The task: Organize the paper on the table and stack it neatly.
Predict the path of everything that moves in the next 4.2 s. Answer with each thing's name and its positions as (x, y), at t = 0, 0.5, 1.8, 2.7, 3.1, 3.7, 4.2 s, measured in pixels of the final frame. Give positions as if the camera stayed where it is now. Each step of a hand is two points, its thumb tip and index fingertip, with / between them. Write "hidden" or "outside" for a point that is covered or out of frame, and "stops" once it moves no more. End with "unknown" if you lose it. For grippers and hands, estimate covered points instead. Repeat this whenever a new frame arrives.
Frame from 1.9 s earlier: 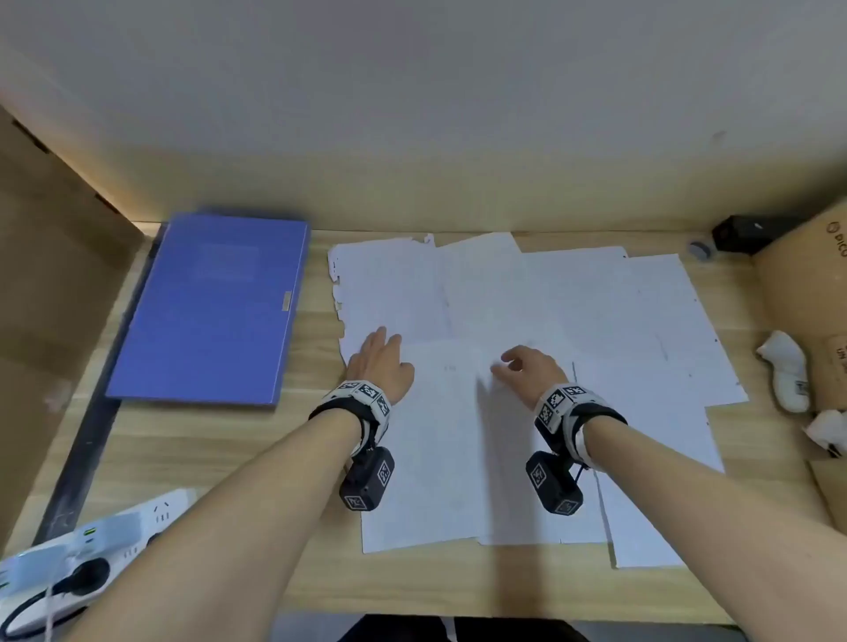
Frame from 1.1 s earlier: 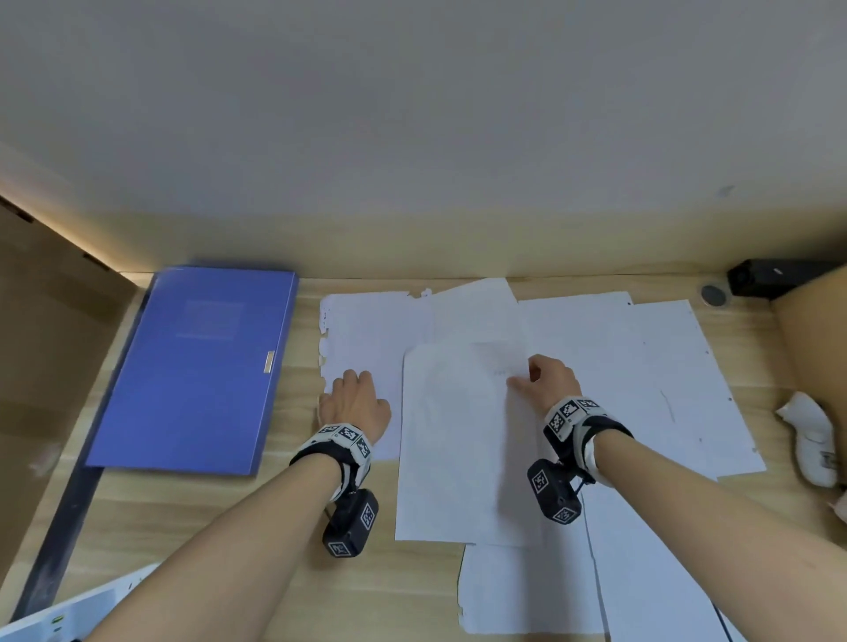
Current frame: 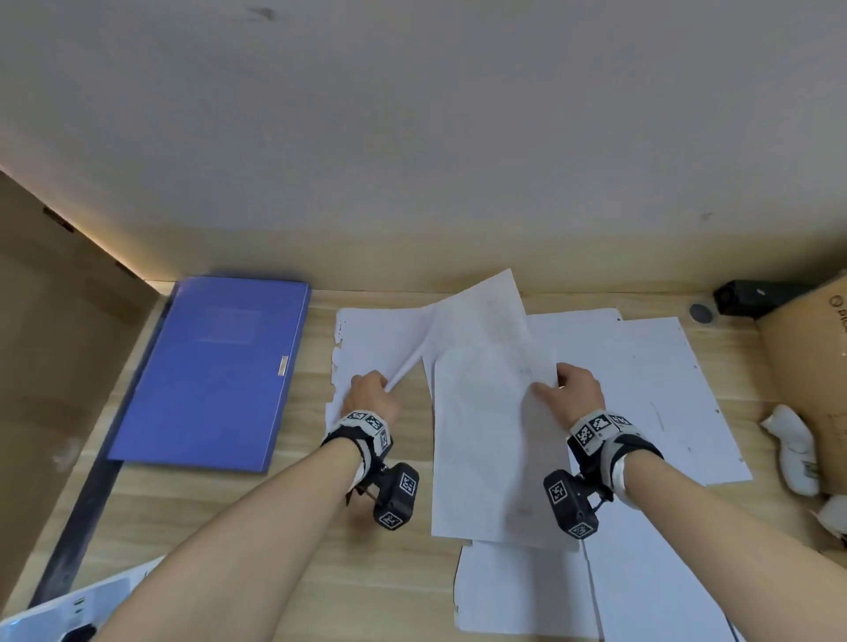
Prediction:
white sheet with printed table: (483, 324) (508, 379) (418, 460) (413, 492) (384, 510) (384, 493) (384, 493)
torn-edged handwritten sheet: (377, 360) (355, 417) (295, 525) (303, 515) (292, 469) (289, 502) (289, 502)
plain white paper sheet: (500, 446) (505, 446) (410, 613) hidden hidden hidden hidden
plain white paper sheet: (655, 563) (655, 563) (655, 563) (655, 563) (655, 563) (655, 563) (647, 535)
left hand: (385, 396)/(388, 391) (320, 439)/(323, 424) (350, 546)/(329, 554) (308, 475)/(292, 492) (333, 482)/(322, 462) (400, 449)/(397, 409) (513, 490)/(520, 453)
right hand: (539, 388)/(553, 394) (523, 367)/(532, 371) (458, 476)/(480, 459) (460, 493)/(476, 512) (434, 514)/(449, 513) (566, 505)/(572, 498) (674, 510)/(706, 513)

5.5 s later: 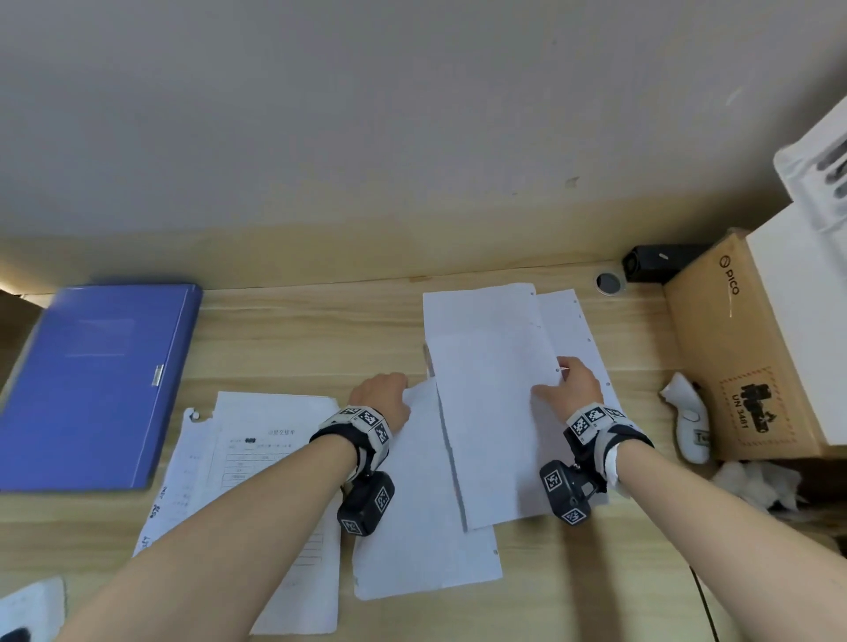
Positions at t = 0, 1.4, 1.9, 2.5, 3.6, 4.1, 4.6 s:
white paper stack with bold-headed top sheet: (577, 347) (577, 347) (577, 347) (544, 378) (454, 479) (462, 474) (460, 452)
white sheet with ragged edge: (421, 496) (388, 471) (449, 556) stops
plain white paper sheet: (510, 463) (401, 476) (366, 423) (366, 423) hidden hidden hidden
white sheet with printed map: (492, 377) (429, 454) (440, 460) (407, 393) (407, 393) (407, 393) (388, 425)
left hand: (398, 404)/(400, 398) (381, 539)/(389, 511) (379, 483)/(391, 457) (407, 488)/(420, 442) (373, 516)/(378, 486) (381, 503)/(374, 476) (385, 498)/(385, 467)
right hand: (541, 388)/(551, 367) (397, 472)/(418, 472) (495, 420)/(491, 421) (578, 429)/(598, 425) (415, 499)/(423, 489) (514, 474)/(530, 471) (500, 435)/(511, 427)

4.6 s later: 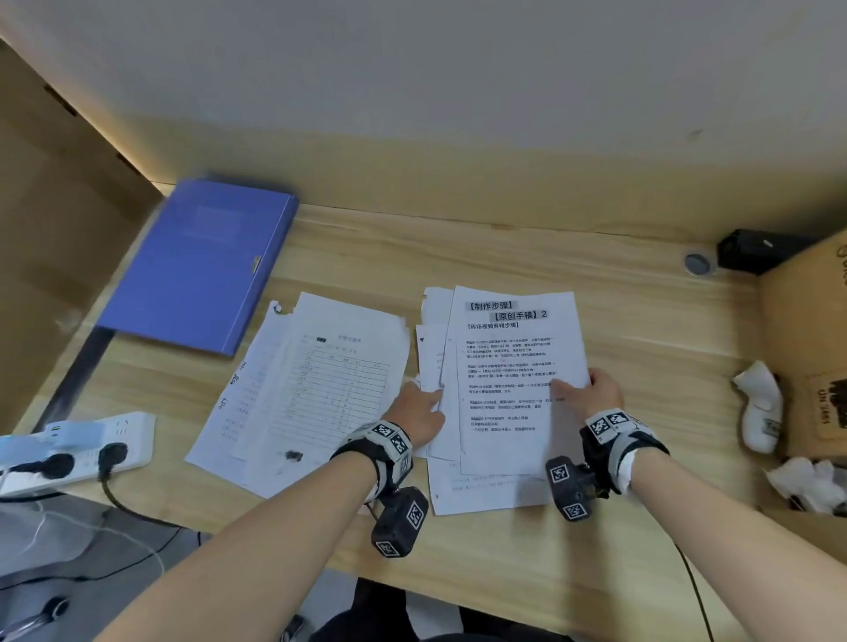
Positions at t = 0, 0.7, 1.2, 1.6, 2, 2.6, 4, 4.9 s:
white paper stack with bold-headed top sheet: (519, 384) (531, 421) (532, 403) (495, 396) (415, 364) (324, 400) (335, 314) (326, 357)
torn-edged handwritten sheet: (238, 397) (238, 397) (238, 397) (238, 397) (238, 397) (250, 372) hidden hidden
left hand: (438, 412)/(440, 389) (451, 387)/(428, 365) (445, 380)/(433, 401) (449, 403)/(455, 375) (356, 366)/(372, 341) (235, 390)/(233, 364) (281, 310)/(291, 282) (287, 355)/(294, 326)
right hand: (558, 383)/(568, 380) (564, 420)/(581, 409) (567, 407)/(580, 399) (517, 399)/(541, 388) (451, 375)/(467, 365) (372, 393)/(396, 388) (373, 335)/(396, 298) (340, 368)/(376, 335)

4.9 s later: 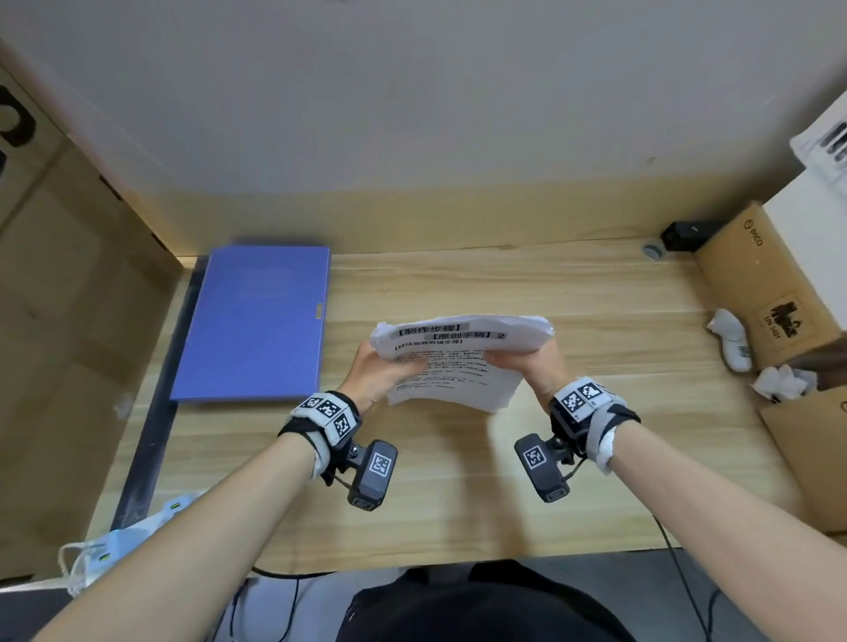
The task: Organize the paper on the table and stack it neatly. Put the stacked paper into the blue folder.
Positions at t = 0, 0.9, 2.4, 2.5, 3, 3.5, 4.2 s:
blue box folder: (257, 320) (257, 320) (257, 320) (257, 320) (261, 323) (297, 319) (417, 364)
white paper stack with bold-headed top sheet: (459, 360) (530, 411) (582, 392) stops
left hand: (427, 366)/(422, 342) (495, 393)/(500, 383) (396, 321)/(400, 317) (354, 320)/(360, 315) (227, 353)/(201, 329) (255, 342)/(242, 329) (392, 395)/(372, 375)
right hand: (484, 362)/(491, 335) (556, 387)/(558, 378) (484, 328)/(481, 316) (447, 329)/(444, 320) (314, 349)/(325, 330) (357, 358)/(358, 322) (477, 404)/(462, 385)

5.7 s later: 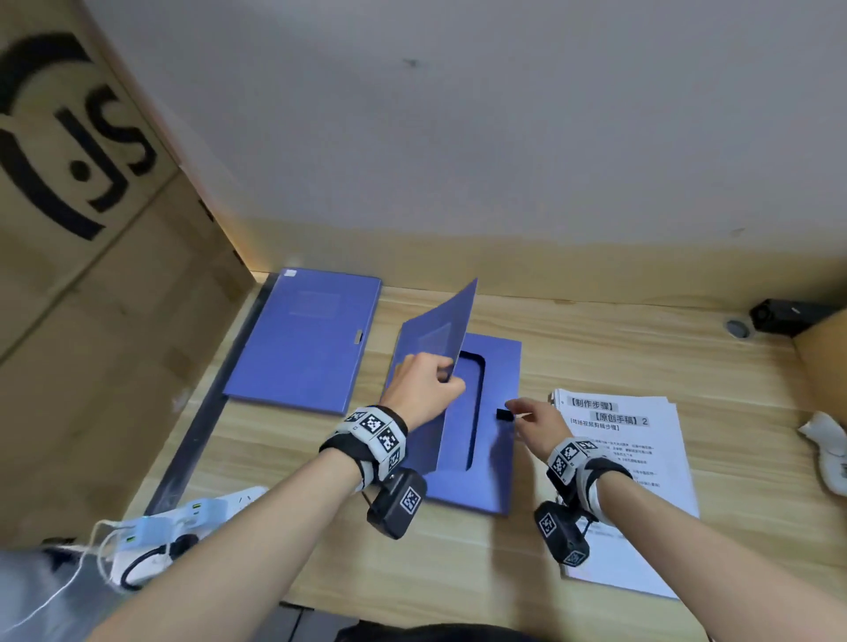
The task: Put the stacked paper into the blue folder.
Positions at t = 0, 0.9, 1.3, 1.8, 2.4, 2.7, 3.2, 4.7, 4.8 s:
white paper stack with bold-headed top sheet: (629, 477) (629, 477) (629, 477) (624, 484) (634, 425) (560, 390) (394, 389) (467, 408) (466, 407)
left hand: (455, 383)/(454, 380) (362, 450)/(356, 416) (495, 439)/(501, 408) (575, 515)/(585, 492) (589, 426)/(548, 409) (534, 406)/(505, 412) (355, 402)/(354, 401) (433, 434)/(435, 428) (421, 425)/(417, 416)
right hand: (514, 425)/(502, 410) (517, 453)/(517, 428) (620, 465)/(629, 447) (668, 491)/(683, 490) (681, 427)/(694, 418) (596, 388)/(607, 377) (518, 407)/(528, 393) (521, 439)/(532, 405) (520, 439)/(531, 404)

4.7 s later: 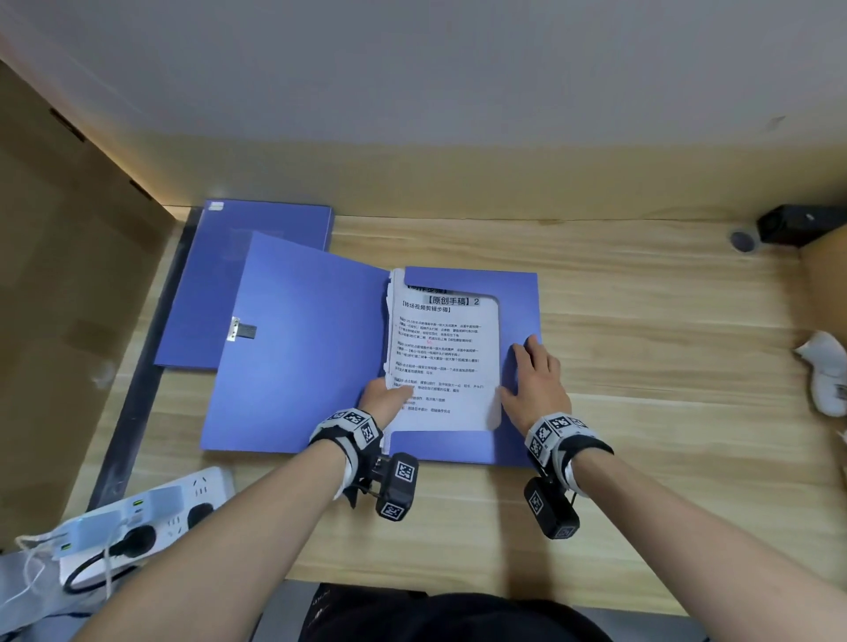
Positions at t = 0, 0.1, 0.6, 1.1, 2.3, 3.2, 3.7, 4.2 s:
blue box folder: (443, 367) (442, 367) (446, 367) (444, 365) (477, 355) (477, 365) (418, 324) (296, 285)
white paper stack with bold-headed top sheet: (445, 357) (444, 358) (463, 359) (458, 362) hidden hidden hidden hidden
left hand: (408, 391)/(410, 383) (393, 382)/(388, 371) (445, 380)/(427, 374) (400, 354)/(398, 342) (502, 336)/(485, 322) (434, 379)/(413, 368) (352, 333)/(342, 316) (203, 290)/(196, 277)
right hand: (506, 388)/(517, 349) (504, 389)/(516, 348) (508, 382)/(519, 344) (505, 374)/(514, 348) (555, 327)/(542, 339) (544, 369)/(562, 361) (482, 325)/(493, 319) (331, 284)/(347, 269)

